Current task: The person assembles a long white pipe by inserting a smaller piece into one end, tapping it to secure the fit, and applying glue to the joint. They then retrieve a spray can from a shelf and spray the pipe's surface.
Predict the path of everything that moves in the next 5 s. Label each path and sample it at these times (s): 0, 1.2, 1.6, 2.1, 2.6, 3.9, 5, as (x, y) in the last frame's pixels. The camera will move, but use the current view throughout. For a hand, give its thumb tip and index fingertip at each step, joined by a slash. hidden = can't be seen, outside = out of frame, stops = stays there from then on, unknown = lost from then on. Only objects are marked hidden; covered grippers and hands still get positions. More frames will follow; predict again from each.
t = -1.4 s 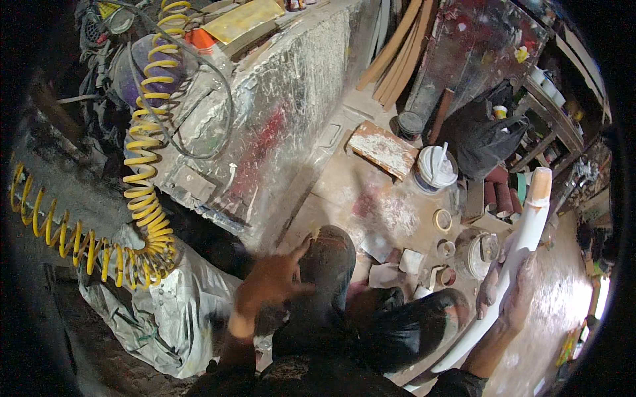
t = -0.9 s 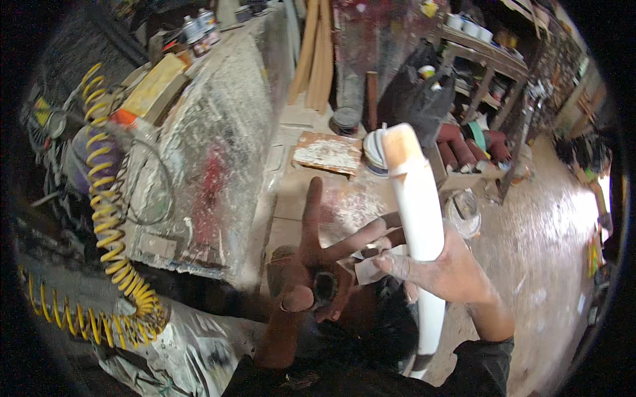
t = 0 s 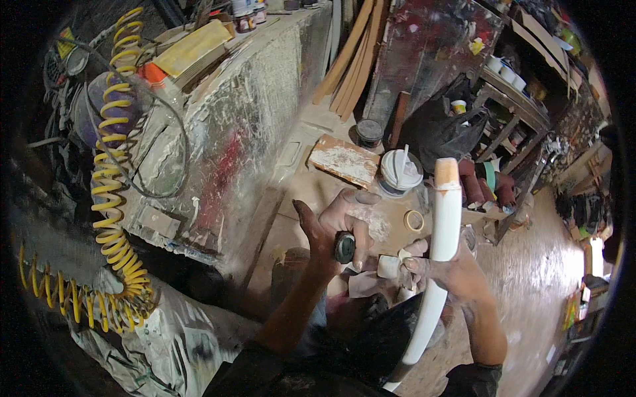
long curved white pipe: (441, 266) (410, 281) (412, 305) (408, 315) (413, 308) (402, 297) (407, 294)
dark ornate end cap: (344, 247) (350, 195) (379, 216) (389, 232) (399, 218) (380, 195) (418, 187)
left hand: (282, 204)/(371, 198) (347, 201)/(355, 176) (360, 243)/(383, 186) (364, 259)/(389, 194) (366, 236)/(405, 180) (379, 182)/(368, 174) (428, 248)/(396, 157)
right hand: (408, 265)/(410, 247) (389, 253)/(380, 273) (400, 281)/(387, 300) (402, 296)/(373, 300) (418, 289)/(384, 292) (399, 269)/(373, 270) (401, 289)/(388, 265)

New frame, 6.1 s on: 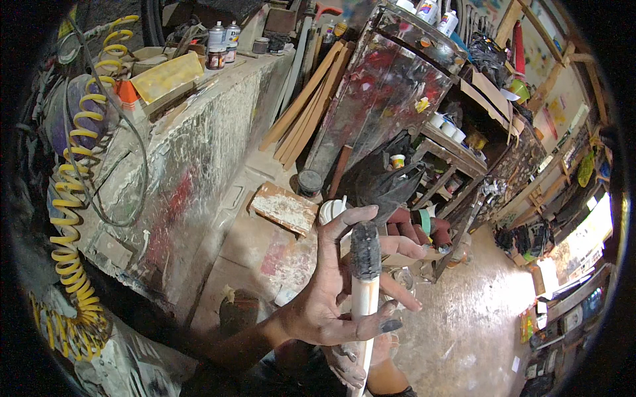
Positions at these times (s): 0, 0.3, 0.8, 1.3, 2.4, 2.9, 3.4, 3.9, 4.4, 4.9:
long curved white pipe: (363, 323) (369, 325) (368, 310) (483, 289) (522, 238) (487, 297) (439, 360) (420, 354) (435, 332) (434, 332)
dark ornate end cap: (365, 251) (359, 244) (354, 216) (373, 273) (414, 280) (409, 308) (379, 331) (375, 333) (375, 335) (403, 312)
left hand: (391, 336)/(365, 206) (401, 281)/(353, 207) (356, 219)/(348, 193) (371, 287)/(376, 257) (420, 292)/(414, 265) (410, 318)/(412, 303) (377, 340)/(383, 330) (376, 341)/(372, 333) (375, 342)/(376, 336) (371, 348)/(370, 339)
right hand: (381, 311)/(343, 302) (386, 302)/(353, 285) (349, 361)/(336, 326) (559, 282)/(561, 269) (596, 165)/(596, 156) (529, 281)/(542, 277) (440, 342)/(448, 340) (410, 352)/(420, 349) (442, 332)/(445, 330) (443, 328)/(440, 335)

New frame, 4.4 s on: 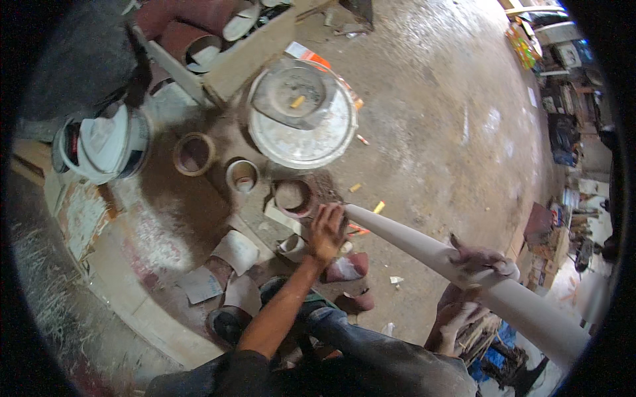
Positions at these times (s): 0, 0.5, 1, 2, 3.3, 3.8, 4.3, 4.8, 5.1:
long curved white pipe: (467, 270) (463, 256) (469, 231) (480, 245) (476, 241) (468, 267) (469, 240) (460, 251) (339, 289)
dark ornate end cap: (340, 208) (343, 216) (363, 215) (363, 257) (356, 207) (361, 201) (354, 242) (319, 230) (238, 213)
left hand: (350, 222)/(343, 208) (351, 228)/(337, 215) (340, 233)/(329, 215) (369, 277)/(355, 235) (331, 208)/(333, 189) (333, 211)/(333, 194) (349, 264)/(349, 227) (317, 240)/(315, 211) (228, 220)/(238, 193)
right hand: (488, 280)/(494, 254) (489, 249)/(481, 257) (476, 204)/(475, 219) (551, 226)/(542, 236) (524, 250)/(507, 252) (496, 254)/(480, 264) (534, 225)/(524, 239) (537, 260)/(538, 236) (524, 266)/(529, 244)

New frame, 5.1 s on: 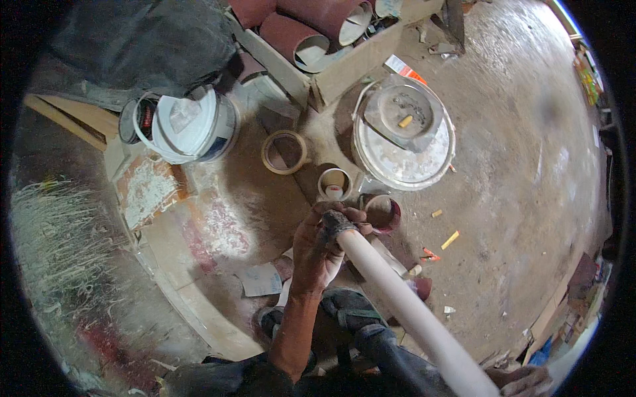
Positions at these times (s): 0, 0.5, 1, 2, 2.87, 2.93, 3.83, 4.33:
long curved white pipe: (412, 313) (483, 277) hidden hidden hidden hidden hidden (609, 161)
dark ornate end cap: (336, 224) (357, 240) (319, 360) hidden hidden hidden hidden (487, 272)
left hand: (326, 231)/(337, 204) (354, 235)/(357, 207) (338, 379)/(328, 327) unknown
right hand: (565, 318)/(575, 297) (601, 264)/(607, 236) unknown

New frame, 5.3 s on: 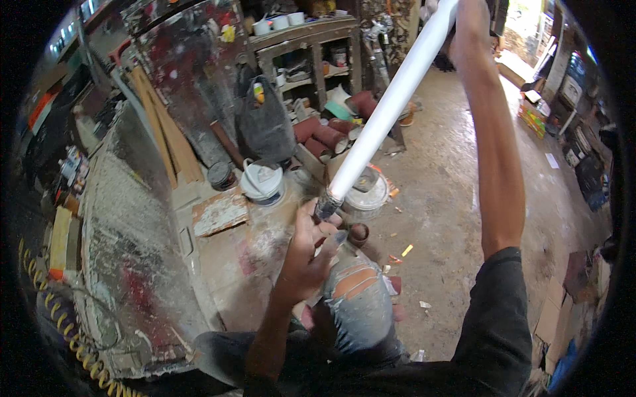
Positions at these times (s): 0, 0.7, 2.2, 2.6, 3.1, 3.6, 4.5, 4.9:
long curved white pipe: (393, 104) (325, 98) (147, 176) (136, 169) (120, 174) (119, 176) (116, 179) (97, 170)
dark ornate end cap: (327, 205) (256, 275) (277, 249) (271, 289) (273, 296) (272, 282) (331, 314) (355, 283)
small glue bottle with long nozzle: hidden hidden hidden hidden hidden hidden (372, 277) (400, 239)
left hand: (331, 230)/(328, 207) (281, 277)/(219, 249) (93, 132)/(113, 122) (97, 132)/(117, 104) (76, 148)/(96, 114) (74, 151)/(91, 120) (75, 156)/(89, 131) (168, 200)/(103, 124)
right hand: outside outside (334, 213)/(332, 209) (383, 237)/(374, 250) (398, 236)/(386, 241) (376, 262)/(375, 252) (390, 267)/(375, 256) (421, 233)/(407, 222)

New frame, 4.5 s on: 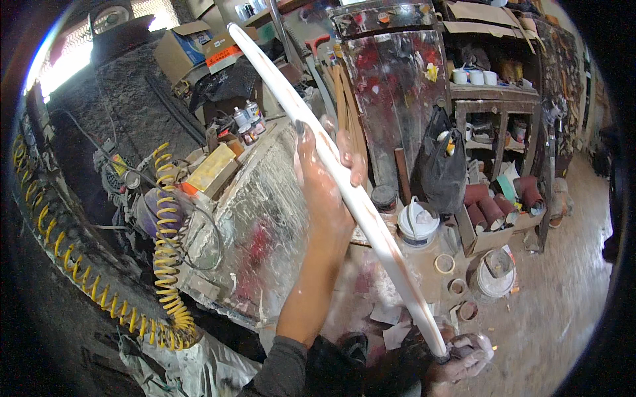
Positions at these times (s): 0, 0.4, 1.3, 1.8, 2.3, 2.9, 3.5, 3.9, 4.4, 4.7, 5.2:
long curved white pipe: (338, 169) (336, 157) (390, 170) (418, 212) (408, 231) (405, 229) (399, 222) (373, 213) (365, 216) stops
dark ornate end cap: (442, 357) (485, 340) (437, 264) (413, 290) (398, 297) (395, 294) (391, 292) (375, 283) (371, 296) stops
small glue bottle with long nozzle: (465, 351) (501, 333) (519, 307) (512, 337) (497, 331) (498, 330) (497, 321) (515, 314) (487, 330) (467, 335) (480, 332)
left hand: (306, 128)/(322, 115) (397, 218)/(348, 120) (378, 129)/(378, 134) (373, 117)/(415, 137) (375, 108)/(406, 139) (381, 109)/(403, 135) (367, 105)/(395, 135) (348, 101)/(346, 117) (344, 106)/(339, 122) (343, 107)/(334, 121) (334, 108)/(333, 121)
right hand: (483, 351)/(478, 335) (518, 336)/(514, 321) (508, 303)/(519, 292) (494, 348)/(515, 326) (489, 336)/(496, 326) (486, 346)/(491, 331) (486, 331)/(496, 320) (503, 322)/(524, 304) (473, 342)/(487, 326) (451, 348)/(463, 336) (464, 344)/(472, 331)

